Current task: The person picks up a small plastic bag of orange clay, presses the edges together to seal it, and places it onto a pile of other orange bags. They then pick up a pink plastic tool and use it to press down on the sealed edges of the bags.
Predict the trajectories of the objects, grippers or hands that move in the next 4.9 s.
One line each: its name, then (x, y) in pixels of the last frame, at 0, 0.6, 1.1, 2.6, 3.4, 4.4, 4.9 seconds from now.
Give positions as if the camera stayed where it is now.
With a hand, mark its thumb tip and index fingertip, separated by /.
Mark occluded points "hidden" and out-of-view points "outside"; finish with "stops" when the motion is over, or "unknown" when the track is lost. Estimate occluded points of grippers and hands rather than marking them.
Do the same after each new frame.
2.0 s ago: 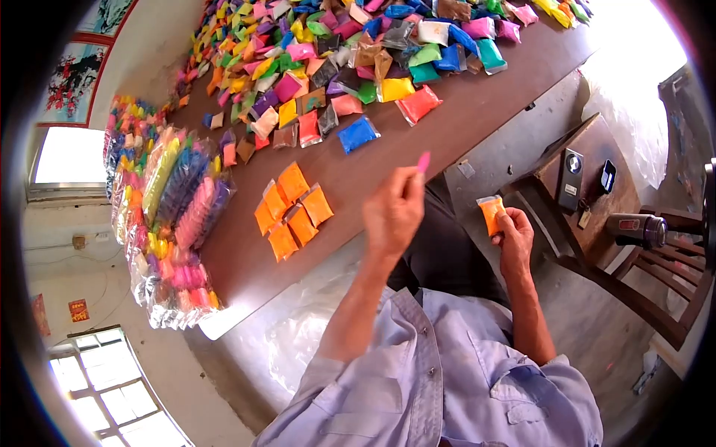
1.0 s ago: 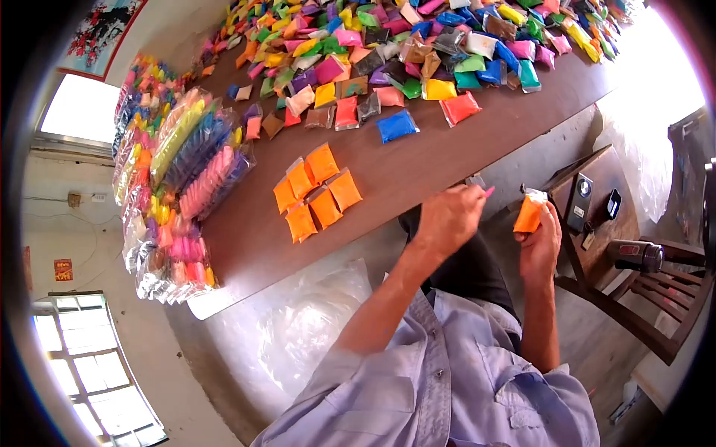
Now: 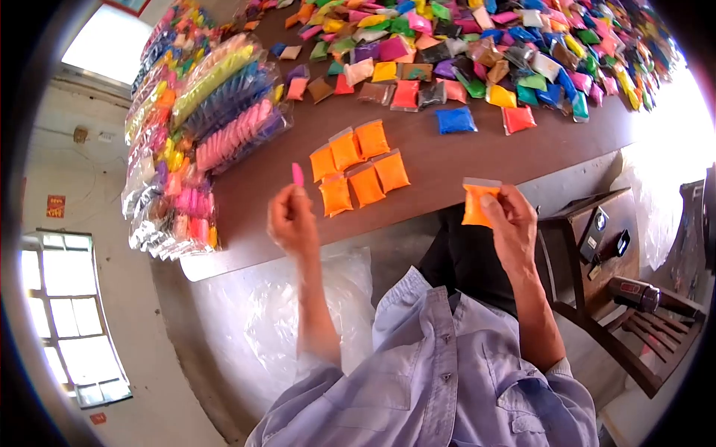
pink plastic clay knife: (298, 179) (277, 192) (277, 192) (271, 198) (270, 198) (271, 198) (275, 191)
small bag of orange clay: (480, 202) (367, 183) (362, 183) stops
small bag of orange clay: hidden hidden hidden hidden hidden (632, 84) (606, 93)
left hand: (299, 190)/(299, 189) (273, 200)/(275, 200) (272, 200)/(273, 199) (270, 200)/(267, 201) (270, 200)/(268, 203) (271, 199)/(269, 203) (274, 195)/(274, 197)
right hand: (485, 198)/(483, 191) (360, 179)/(373, 166) (363, 193)/(365, 176) (466, 176)/(463, 178) (641, 105)/(644, 104) (631, 80)/(633, 82) (620, 94)/(609, 84)

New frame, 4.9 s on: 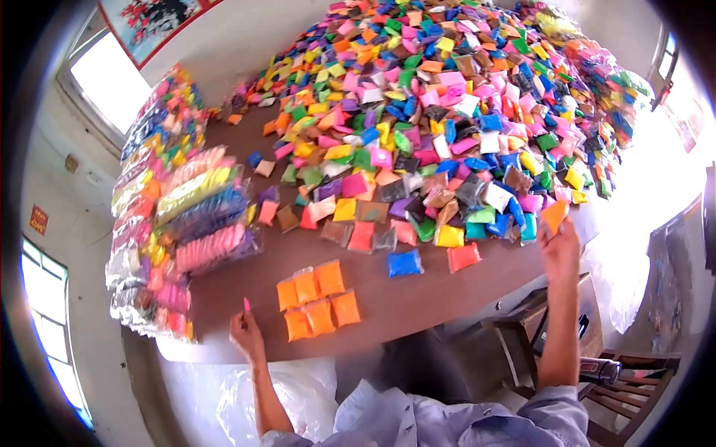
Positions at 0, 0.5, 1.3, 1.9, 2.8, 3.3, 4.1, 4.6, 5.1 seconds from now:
small bag of orange clay: (554, 216) (413, 314) (377, 349) (368, 378) (363, 385) (367, 387) (358, 373) (358, 371) (360, 381)
left hand: (246, 313)/(247, 313) (248, 314)/(247, 315) (362, 363)/(355, 348) (364, 382)/(361, 379) (355, 381)/(355, 379) (358, 378)/(357, 379) (358, 378)/(359, 380) (361, 381)/(362, 377) (356, 378)/(354, 381)
right hand: (569, 214)/(558, 204) (413, 315)/(417, 299) (387, 346)/(382, 334) (377, 371)/(373, 366) (365, 378)/(360, 376) stops

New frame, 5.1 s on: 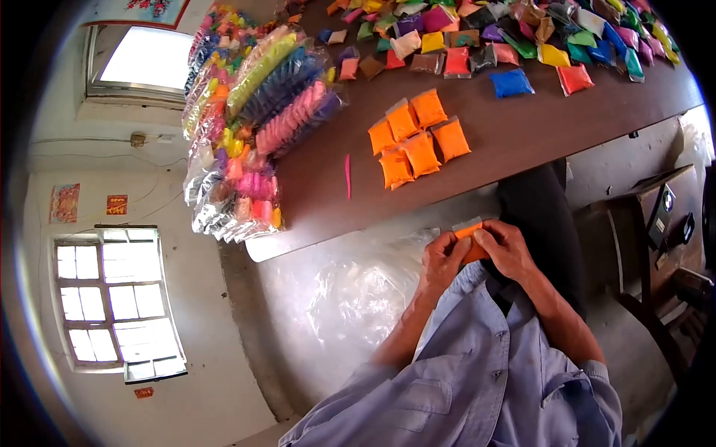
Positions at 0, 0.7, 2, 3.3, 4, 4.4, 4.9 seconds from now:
right hand: (479, 234)/(474, 232) (480, 232)/(478, 232) (471, 252)/(473, 247) (473, 249)/(472, 236) (472, 248)/(471, 240) (471, 246)/(470, 242) (476, 240)/(473, 238)

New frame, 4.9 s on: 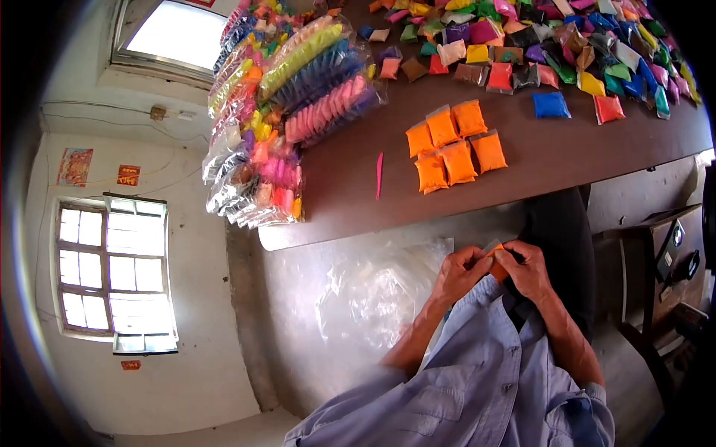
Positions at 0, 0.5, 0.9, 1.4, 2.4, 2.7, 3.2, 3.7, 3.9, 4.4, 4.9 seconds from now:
small bag of orange clay: (498, 265) (503, 258) (505, 249) (505, 249) (503, 249) (500, 248) (499, 244) (500, 248) (499, 251) (499, 254) (501, 258)
left hand: (489, 260)/(485, 259) (497, 262)/(494, 264) (500, 260)/(501, 256) (500, 254)/(499, 257) (503, 253)/(501, 256) (499, 254)/(496, 256) (500, 255)/(499, 254) (498, 255)/(499, 253) (497, 255)/(497, 251) (494, 252)/(493, 258) (491, 248)/(491, 252)
right hand: (500, 254)/(498, 251) (506, 249)/(503, 252) (511, 244)/(504, 247) (510, 245)/(505, 247) (510, 243)/(506, 242) (508, 247)/(504, 243) (508, 247)/(505, 239) (507, 248)/(504, 242) stops

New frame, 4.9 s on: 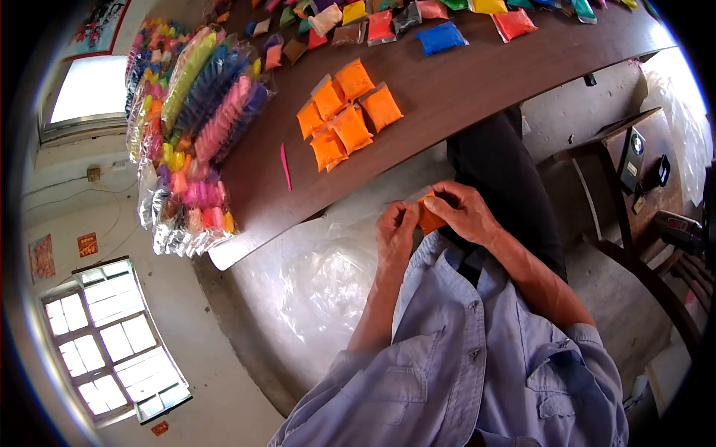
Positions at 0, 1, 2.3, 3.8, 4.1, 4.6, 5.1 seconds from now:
small bag of orange clay: (430, 213) (422, 202) (419, 196) (411, 218) (377, 219) (386, 230) (388, 244)
left hand: (415, 207)/(418, 210) (417, 204)/(422, 210) (423, 209)/(426, 203) (406, 218)/(405, 216) (378, 218)/(377, 211) (380, 229)/(379, 222) (379, 238)/(382, 236)
right hand: (429, 201)/(428, 201) (431, 201)/(428, 197) (432, 204)/(427, 197) (437, 225)/(421, 197) (436, 234)/(413, 213) (431, 235)/(415, 220) (420, 228)/(410, 209)

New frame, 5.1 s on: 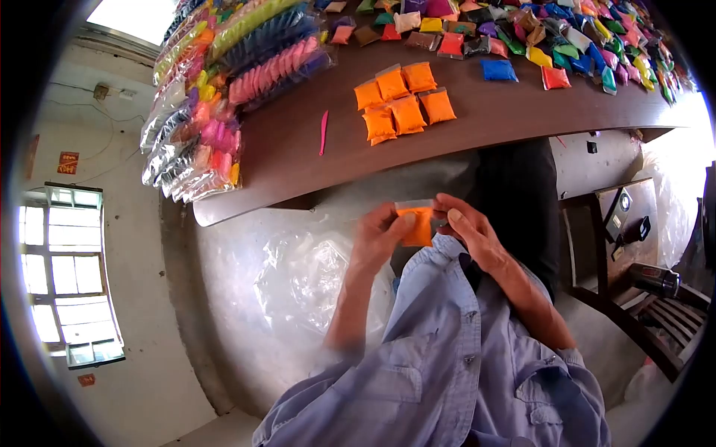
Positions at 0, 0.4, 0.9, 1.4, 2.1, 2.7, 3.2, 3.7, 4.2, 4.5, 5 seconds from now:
small bag of orange clay: (415, 223) (414, 233) (416, 238) (396, 230) (392, 210) (369, 208) (366, 210) (411, 219) (426, 216) (444, 171) (440, 103)
left hand: (410, 215)/(410, 216) (402, 225)/(400, 222) (398, 230)/(393, 233) (386, 221)/(389, 227) (386, 212)/(392, 212) (370, 216)/(373, 220) (369, 221)/(373, 220) (403, 218)/(406, 225) (408, 206)/(413, 208) (406, 193)/(409, 194) (393, 213)/(399, 219)
right hand: (454, 212)/(440, 198) (484, 189)/(435, 188) (435, 226)/(415, 188) (403, 238)/(399, 227) (395, 201)/(395, 203) (368, 201)/(370, 206) (366, 205)/(370, 212) (414, 206)/(411, 210) (428, 203)/(420, 201) (448, 153)/(444, 152) (442, 88)/(447, 88)

